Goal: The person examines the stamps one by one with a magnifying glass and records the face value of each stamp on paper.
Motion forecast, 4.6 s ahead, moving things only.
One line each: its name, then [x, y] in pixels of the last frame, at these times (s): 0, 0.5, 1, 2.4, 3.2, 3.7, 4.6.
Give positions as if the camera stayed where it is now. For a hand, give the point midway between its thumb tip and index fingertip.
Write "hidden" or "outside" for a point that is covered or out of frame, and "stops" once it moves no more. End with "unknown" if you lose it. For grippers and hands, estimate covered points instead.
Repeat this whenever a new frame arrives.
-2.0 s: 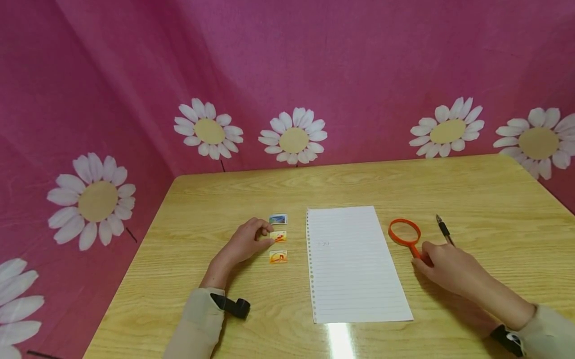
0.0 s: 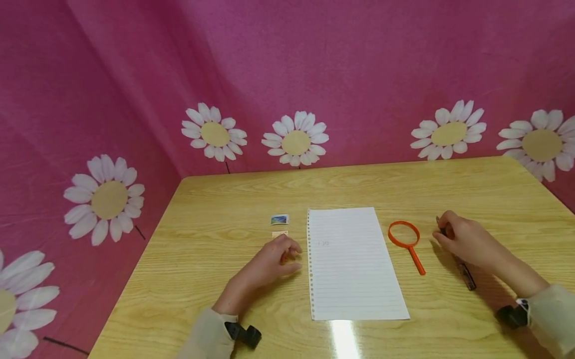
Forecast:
black ballpoint pen: [458, 258] [456, 254] [456, 252] [457, 250] [448, 246] [458, 225] [477, 216]
left hand: [304, 257] [312, 273] [318, 288] stops
right hand: [434, 229] [435, 226] [435, 226] [439, 226] [442, 227] [443, 211] [442, 220]

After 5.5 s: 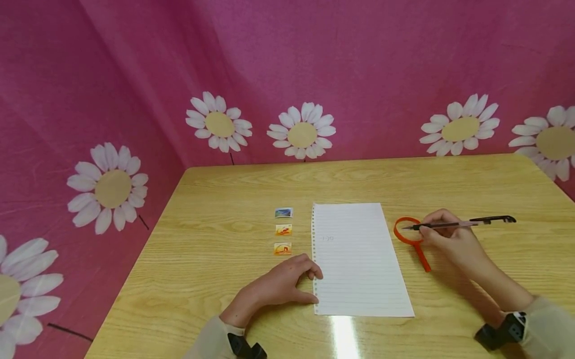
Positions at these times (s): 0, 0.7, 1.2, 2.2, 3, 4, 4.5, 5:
black ballpoint pen: [459, 223] [423, 224] [408, 225] [383, 223] stops
right hand: [417, 226] [386, 227] [373, 227] [351, 227] [356, 226] stops

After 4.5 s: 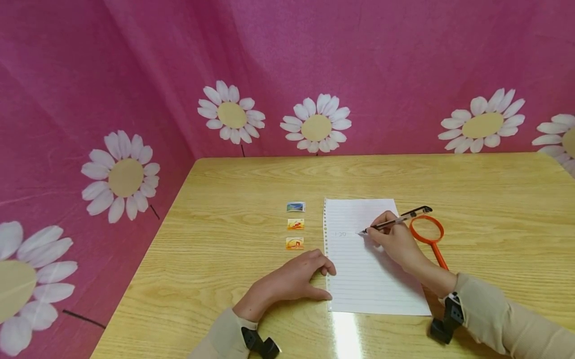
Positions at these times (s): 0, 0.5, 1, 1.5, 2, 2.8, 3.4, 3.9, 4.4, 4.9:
black ballpoint pen: [395, 220] [395, 220] [401, 218] [399, 220] [400, 218] [403, 219] [405, 219] [412, 219] [431, 220] [454, 220]
right hand: [370, 227] [371, 228] [374, 224] [373, 225] [375, 226] [375, 223] [375, 222] [380, 220] [394, 220] [412, 217]

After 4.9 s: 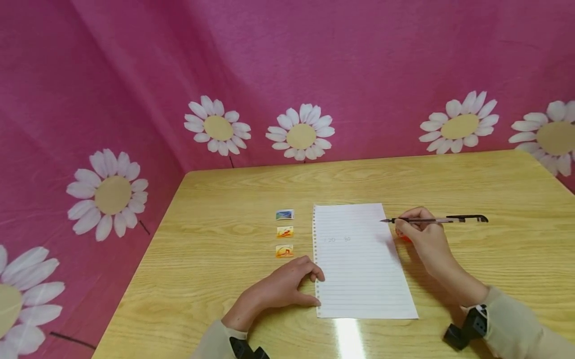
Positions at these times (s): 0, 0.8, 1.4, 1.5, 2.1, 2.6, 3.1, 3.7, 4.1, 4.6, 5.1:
black ballpoint pen: [434, 219] [480, 222] [505, 227] [513, 227] [518, 229] [486, 233] [491, 234] [475, 246] [464, 251] [462, 257] [451, 231]
right hand: [395, 218] [432, 217] [454, 219] [459, 219] [464, 218] [462, 212] [472, 206] [448, 222] [439, 231] [438, 234] [430, 233]

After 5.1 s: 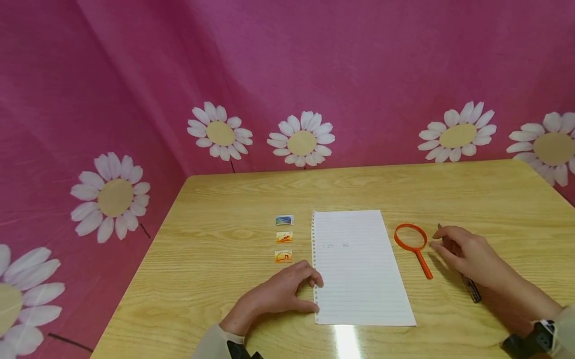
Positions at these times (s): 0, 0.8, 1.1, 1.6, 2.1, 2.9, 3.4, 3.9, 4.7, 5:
orange magnifying glass: [415, 246] [415, 246] [415, 246] [415, 246] [415, 246] [416, 246] [416, 245] [416, 229] [403, 226] [389, 225]
left hand: [321, 292] [288, 237] [285, 225] [284, 219] stops
right hand: [429, 240] [423, 247] [421, 254] [420, 259] [421, 263] [421, 260] [425, 257] [428, 242] [417, 239] [405, 235]

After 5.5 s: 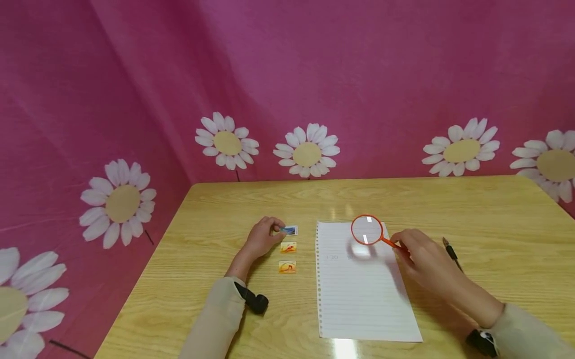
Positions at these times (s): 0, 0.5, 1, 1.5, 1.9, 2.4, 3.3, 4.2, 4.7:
orange magnifying glass: [376, 234] [360, 234] [345, 232] [331, 233] [320, 233] [310, 234] [305, 237] [305, 237] [311, 237]
right hand: [392, 245] [378, 241] [363, 239] [349, 237] [338, 236] [328, 238] [323, 239] [324, 240] [330, 240]

